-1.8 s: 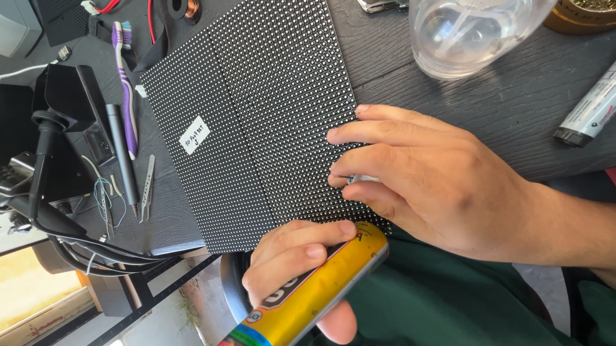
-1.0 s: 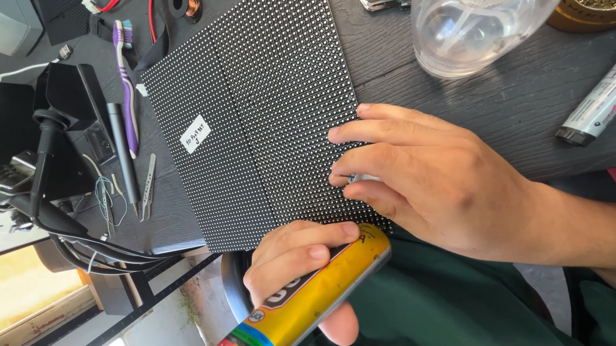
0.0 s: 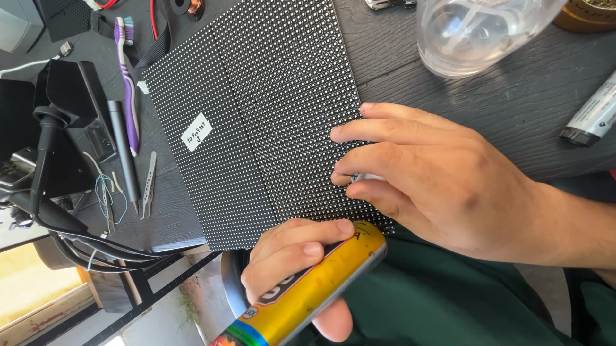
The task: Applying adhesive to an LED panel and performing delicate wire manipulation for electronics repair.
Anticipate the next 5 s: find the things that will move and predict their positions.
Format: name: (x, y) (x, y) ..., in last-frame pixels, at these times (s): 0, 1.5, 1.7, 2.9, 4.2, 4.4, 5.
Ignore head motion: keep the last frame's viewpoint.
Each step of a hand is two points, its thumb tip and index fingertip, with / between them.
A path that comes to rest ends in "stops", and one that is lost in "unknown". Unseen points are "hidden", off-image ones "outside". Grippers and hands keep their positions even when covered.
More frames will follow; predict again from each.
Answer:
left hand: (340, 331)/(308, 252) (345, 329)/(314, 249) (346, 331)/(314, 249) (344, 328)/(314, 250) (347, 331)/(318, 250) (349, 332)/(319, 250) (354, 331)/(321, 251)

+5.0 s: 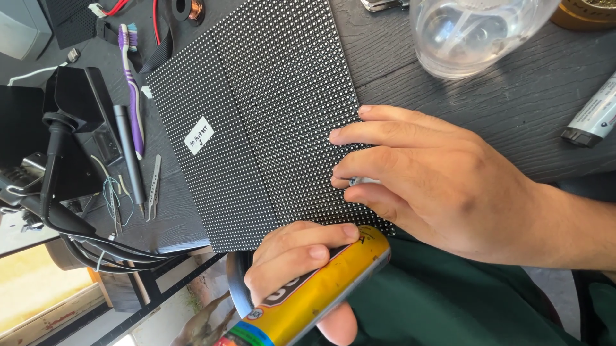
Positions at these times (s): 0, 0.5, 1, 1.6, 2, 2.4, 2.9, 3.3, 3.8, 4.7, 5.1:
yellow adhesive tube: (307, 292) (299, 292) (293, 294) (294, 292) (291, 291) (292, 292) (293, 291) (296, 292) (288, 293) (280, 293) (283, 297)
left hand: (347, 334)/(315, 255) (338, 336)/(307, 253) (331, 332)/(302, 256) (333, 331)/(302, 254) (333, 331)/(300, 252) (332, 328)/(299, 254) (332, 330)/(300, 254) (336, 329)/(304, 251) (328, 327)/(297, 254) (319, 322)/(290, 257) (321, 333)/(292, 258)

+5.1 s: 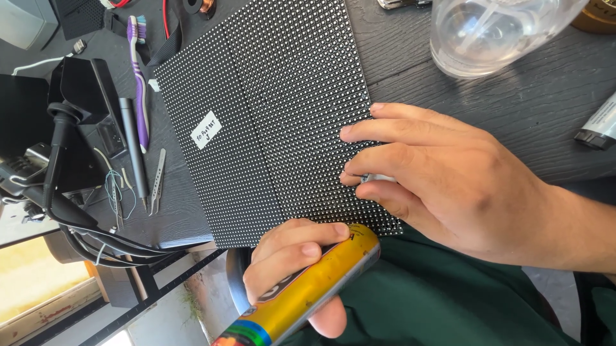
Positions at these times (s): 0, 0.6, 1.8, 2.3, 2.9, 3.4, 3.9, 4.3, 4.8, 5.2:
yellow adhesive tube: (297, 290) (300, 293) (307, 292) (311, 294) (303, 294) (299, 292) (297, 292) (298, 291) (299, 291) (294, 288)
left hand: (335, 326)/(306, 252) (337, 331)/(307, 256) (346, 330)/(315, 254) (351, 335)/(317, 257) (344, 334)/(311, 255) (339, 329)/(307, 256) (338, 324)/(306, 253) (338, 323)/(305, 253) (339, 325)/(308, 252) (334, 322)/(304, 250)

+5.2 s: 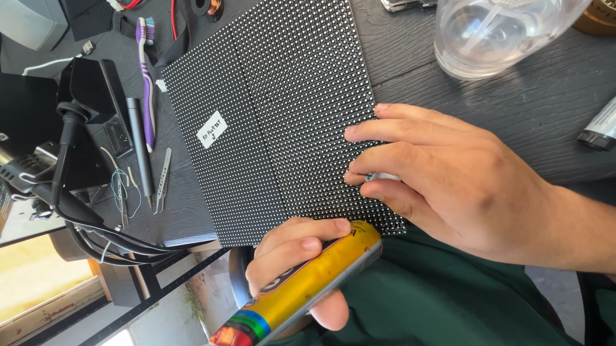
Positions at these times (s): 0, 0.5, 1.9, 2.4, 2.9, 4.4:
yellow adhesive tube: (297, 284) (298, 290) (402, 308) (405, 305) (410, 303) (420, 300)
small white tube cap: (381, 176) (382, 177) (398, 175) (399, 175) (403, 176) (410, 175)
left hand: (337, 317)/(307, 247) (337, 324)/(308, 252) (372, 340)/(386, 290) (379, 336)/(391, 286) (383, 331)/(394, 281) (393, 327)/(401, 280)
right hand: (370, 187)/(359, 171) (371, 190)/(360, 172) (390, 185)/(370, 173) (392, 184)/(374, 173) (395, 188)/(376, 172) (402, 189)/(387, 171)

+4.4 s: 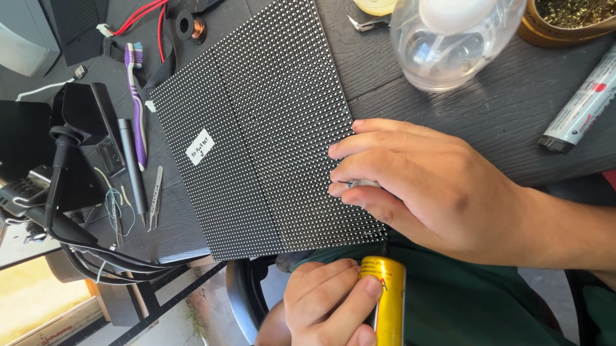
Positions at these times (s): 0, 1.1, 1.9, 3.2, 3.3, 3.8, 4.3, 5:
yellow adhesive tube: (387, 304) (326, 305) (305, 284) (334, 269) (335, 271) (342, 269) (343, 267) (340, 263)
small white tube cap: (362, 184) (363, 184) (365, 180) (379, 176) stops
left hand: (360, 333)/(371, 285) (327, 328)/(290, 304) (334, 320)/(311, 248) (366, 301)/(336, 235) (368, 305)/(337, 237) (379, 299)/(345, 236) (376, 296)/(344, 233) (375, 291)/(342, 228)
right hand: (355, 197)/(341, 180) (354, 196)/(344, 179) (356, 194)/(346, 173) (371, 185)/(367, 175) (371, 185)/(367, 175) (372, 185)/(370, 175) (373, 184)/(372, 178) (374, 182)/(371, 172)

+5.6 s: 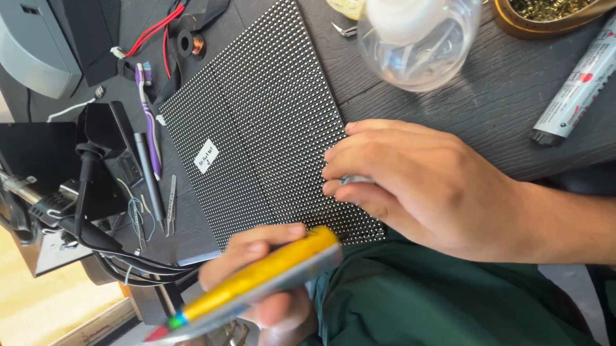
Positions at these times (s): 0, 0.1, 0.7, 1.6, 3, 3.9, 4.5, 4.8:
yellow adhesive tube: (252, 284) (225, 284) (153, 295) outside (194, 326) (376, 195) (354, 264) outside
small white tube cap: (355, 180) (354, 178) (351, 189) (350, 242) (286, 309) outside outside outside
left hand: (273, 312)/(256, 247) (238, 317)/(235, 250) (128, 317)/(153, 269) outside/(175, 318) outside/(208, 290) (388, 185)/(369, 183) unknown
right hand: (345, 193)/(333, 174) (345, 192)/(330, 169) (345, 203)/(357, 183) (348, 247)/(359, 232) (297, 312)/(286, 306) outside outside outside

